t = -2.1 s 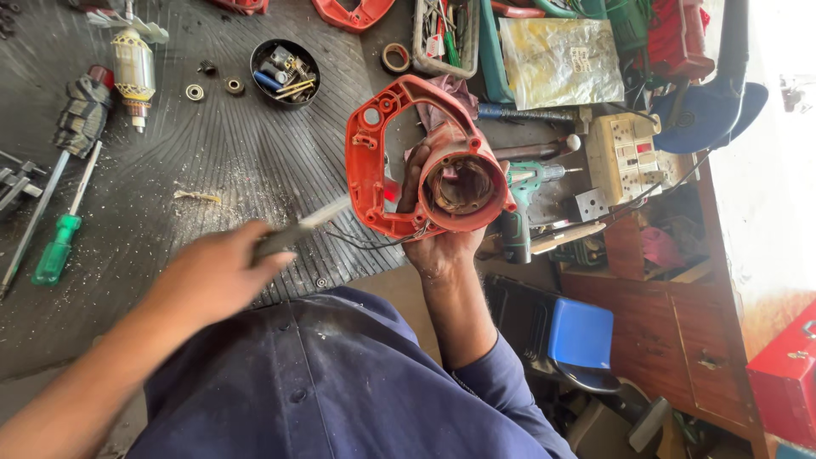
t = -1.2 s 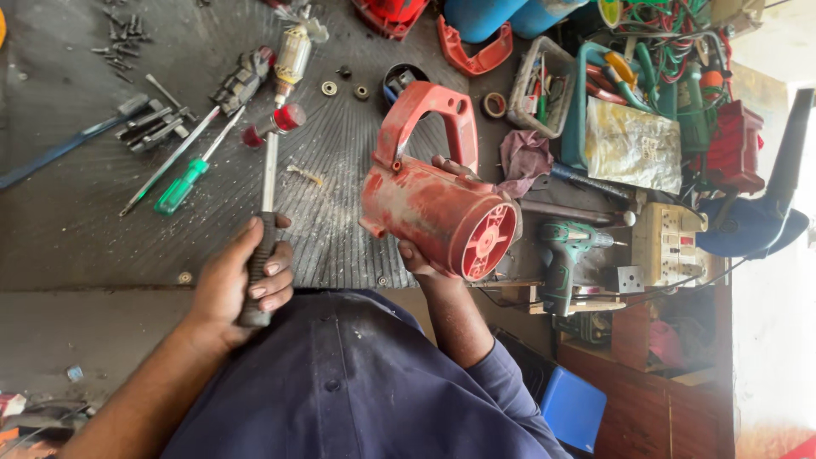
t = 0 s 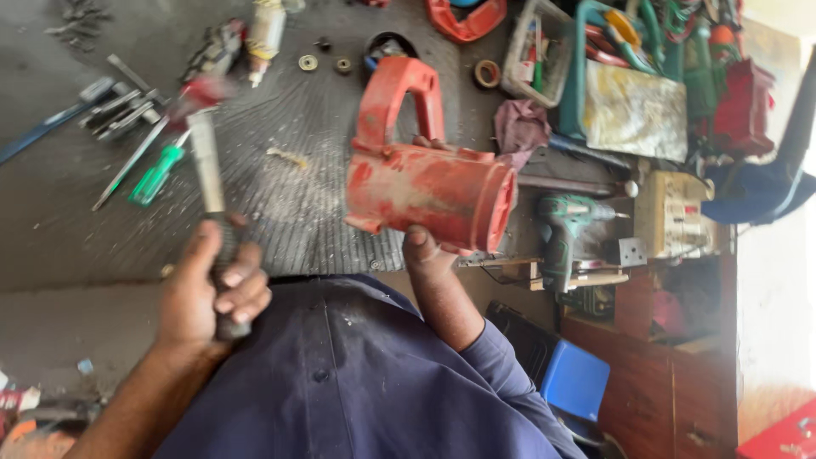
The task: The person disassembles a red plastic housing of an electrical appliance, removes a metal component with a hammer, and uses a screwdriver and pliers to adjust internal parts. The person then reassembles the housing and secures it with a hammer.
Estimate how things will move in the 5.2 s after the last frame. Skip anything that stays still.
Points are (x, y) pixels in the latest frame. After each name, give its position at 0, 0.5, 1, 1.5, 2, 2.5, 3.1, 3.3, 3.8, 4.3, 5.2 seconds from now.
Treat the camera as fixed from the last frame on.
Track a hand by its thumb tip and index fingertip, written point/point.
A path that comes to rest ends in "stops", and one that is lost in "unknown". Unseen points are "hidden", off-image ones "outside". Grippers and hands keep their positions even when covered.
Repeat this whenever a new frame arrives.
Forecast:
red plastic motor housing with handle: (423, 179) (404, 194) (418, 184) (398, 153) (399, 157) (395, 161) (393, 159) (385, 165) (382, 168) (387, 170) (447, 141)
red-tipped mallet: (214, 204) (234, 217) (238, 217) (195, 207) (309, 235) (261, 378) (231, 387) (309, 201) (270, 369) (249, 255) (198, 205)
metal stator with wires: hidden hidden hidden (404, 159) (417, 164) (417, 169) (414, 162) (405, 174) (409, 173) (409, 179) (445, 186)
left hand: (215, 230)/(249, 233) (219, 244)/(256, 241) (223, 245)/(259, 245) (244, 272)/(230, 241) (288, 278)/(272, 249) (288, 288)/(282, 282) (302, 298)/(288, 292) (291, 249)/(288, 237) (316, 267)/(298, 265) (274, 273)/(266, 261) (220, 262)/(240, 261)
right hand: (406, 231)/(471, 151) (364, 226)/(411, 155) (352, 226)/(464, 181) (472, 154)/(419, 131) (477, 149)/(411, 133) (474, 149)/(416, 127) (469, 150)/(408, 135) (457, 151)/(391, 145) (465, 143)/(390, 139) (467, 162)/(389, 159) (526, 170)/(484, 137)

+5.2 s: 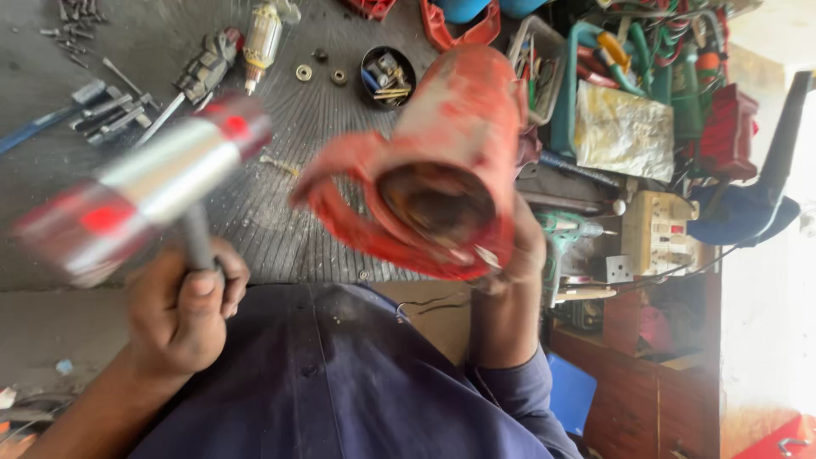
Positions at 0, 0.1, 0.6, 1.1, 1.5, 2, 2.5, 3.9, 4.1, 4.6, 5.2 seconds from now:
red plastic motor housing with handle: (440, 159) (459, 161) (386, 164) (399, 169) (384, 184) (368, 190) (385, 189) (370, 192) (367, 189) (342, 193) (361, 226)
red-tipped mallet: (189, 217) (161, 225) (232, 202) (276, 222) (181, 412) (249, 246) (190, 316) (248, 209) (260, 202) stops
metal stator with wires: (436, 204) (466, 238) (366, 160) (388, 141) (362, 175) (344, 189) (366, 177) (330, 210) (327, 197) (230, 196) (77, 199)
left hand: (207, 275)/(228, 272) (197, 283)/(226, 267) (239, 256)/(245, 252) (267, 247)/(261, 238) (233, 341)/(219, 333) (228, 268)/(229, 253) (227, 277)/(227, 253) (252, 232)/(232, 216) (279, 217)/(254, 167) (219, 215)/(205, 145) (67, 204)/(10, 161)
right hand: (515, 192)/(476, 157) (533, 198)/(509, 143) (463, 172)/(386, 111) (428, 135)/(382, 109) (412, 159)/(345, 135) (402, 171)/(333, 137) (413, 165)/(358, 140) (401, 184)/(329, 150) (390, 183)/(335, 145) (319, 219)/(360, 173) (394, 206)/(345, 158)

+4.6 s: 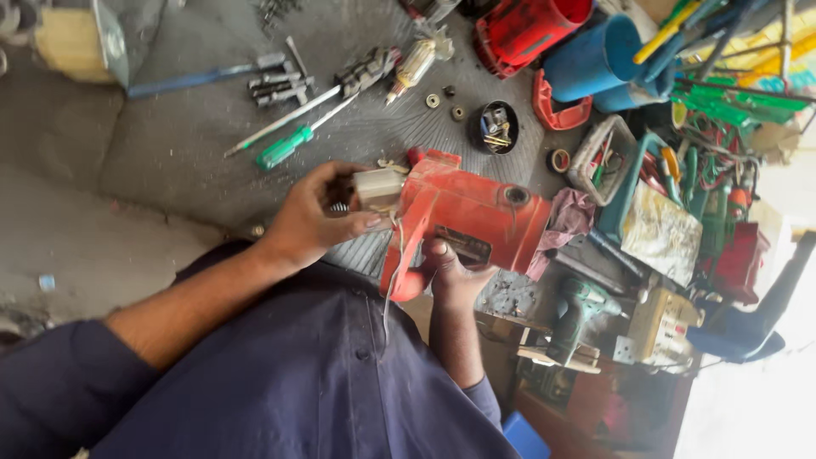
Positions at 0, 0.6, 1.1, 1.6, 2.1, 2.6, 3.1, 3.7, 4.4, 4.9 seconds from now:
red plastic motor housing with handle: (459, 219) (485, 254) (434, 297) (407, 278) (421, 269) (408, 253) (462, 236) (441, 237) (469, 235) (465, 223)
metal stator with wires: (370, 193) (236, 153) (170, 145) (175, 132) stops
green-handled screwdriver with steel shaft: (303, 134) (303, 134) (303, 134) (303, 134) (303, 134) (303, 134) (303, 134) (303, 134) (303, 134) (292, 153)
left hand: (402, 215)/(392, 152) (266, 162)/(232, 113) (179, 160)/(181, 117) (246, 220)/(264, 181) (302, 256)/(330, 216) (349, 275)/(386, 209) (383, 268)/(402, 208) (358, 240)/(381, 202) (345, 149)/(336, 137) (293, 157)/(287, 147)
right hand: (440, 236)/(473, 206) (520, 248)/(487, 196) (466, 297)/(412, 229) (433, 257)/(349, 228) (493, 302)/(464, 280) (457, 250)/(461, 232) (449, 298)/(478, 231) (415, 297)/(441, 265) (461, 287)/(493, 245) (438, 299)/(473, 228)

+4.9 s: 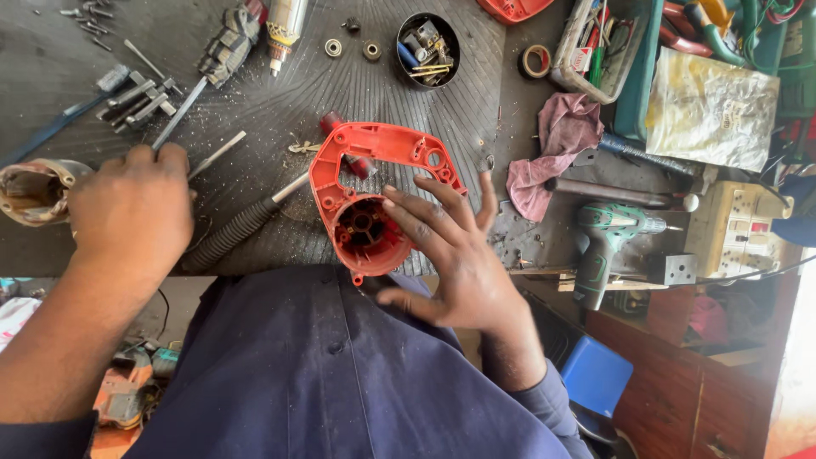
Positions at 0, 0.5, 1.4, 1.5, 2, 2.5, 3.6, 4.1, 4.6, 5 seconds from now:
green-handled screwdriver with steel shaft: (194, 172) (225, 130) (529, 142) stops
large screwdriver with taped black handle: (203, 83) (203, 83) (365, 134) (391, 143) (496, 169) (507, 165) (516, 177) stops
left hand: (182, 181)/(167, 173) (257, 146)/(235, 117) unknown
right hand: (381, 299)/(391, 208) (396, 282)/(445, 196) (562, 203)/(540, 165) (579, 219)/(523, 171) (487, 192)/(507, 156) (503, 210)/(507, 175) unknown

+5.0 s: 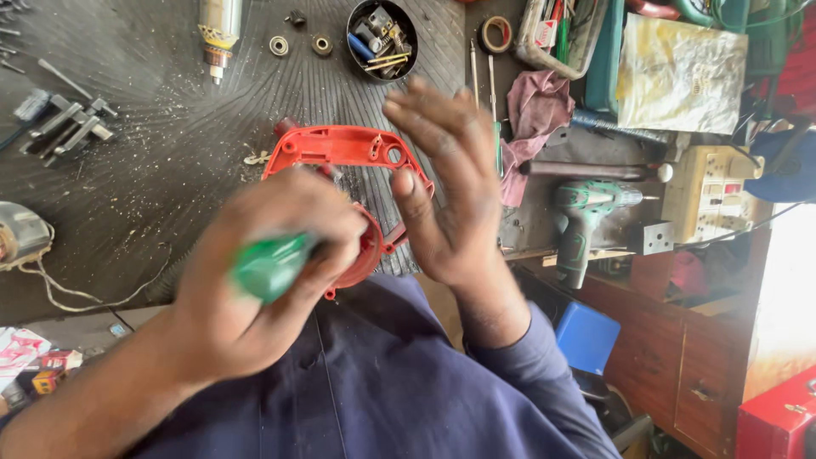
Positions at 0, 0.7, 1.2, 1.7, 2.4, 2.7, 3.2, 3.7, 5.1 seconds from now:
red plastic motor housing with handle: (354, 191) (323, 210) (327, 195) (339, 210) (336, 209) (336, 208) (338, 204) (326, 213) (323, 216)
green-handled screwdriver with yellow shaft: (275, 263) (301, 294) hidden hidden hidden hidden (337, 241) (305, 273) (278, 307)
left hand: (362, 267)/(365, 218) (266, 323)/(311, 296) (377, 262)/(326, 280) (399, 240)/(340, 265) (404, 192)/(355, 240) (408, 187)/(354, 241) (395, 252)/(339, 267) (321, 282)/(292, 286) (284, 326)/(274, 313)
right hand: (380, 165)/(382, 96) (356, 230)/(346, 209) (370, 208)/(357, 189) (394, 199)/(376, 141) (347, 209)/(363, 134) (351, 208)/(364, 132) (354, 191)/(358, 133) (344, 183)/(344, 129) (351, 175)/(337, 124)

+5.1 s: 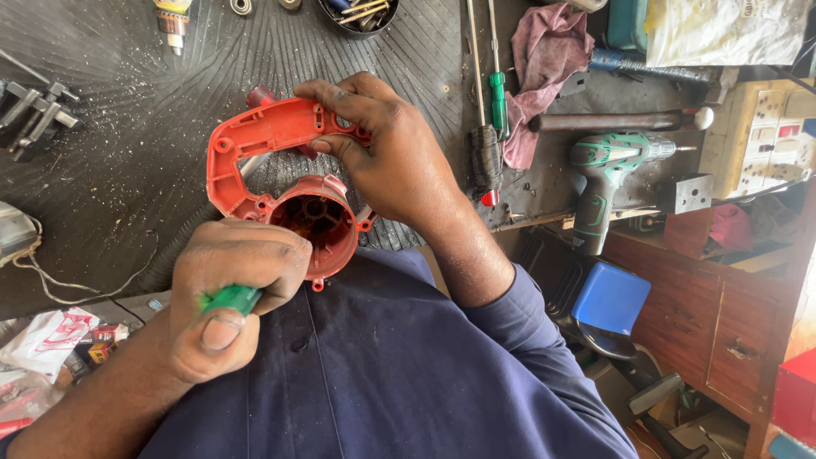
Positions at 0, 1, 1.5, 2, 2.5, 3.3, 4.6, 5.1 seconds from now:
red plastic motor housing with handle: (296, 191) (293, 189) (289, 199) (291, 188) (290, 192) (290, 196) (254, 179) (297, 191)
green-handled screwdriver with yellow shaft: (235, 298) (275, 263) (234, 341) (264, 279) (233, 312) (254, 347) (304, 244) (251, 331)
left hand: (225, 325)/(243, 301) (305, 283)/(286, 273) (241, 384)/(242, 341) (293, 297)/(294, 285) (219, 348)/(259, 302) (261, 403)/(266, 337) (326, 283)/(313, 257) (244, 388)/(275, 307)
right hand: (326, 143)/(300, 85) (317, 146)/(294, 86) (315, 149)/(295, 90) (312, 144)/(293, 87) (306, 144)/(282, 84) (286, 150)/(281, 81) (289, 148)/(281, 106) (300, 136)/(317, 89)

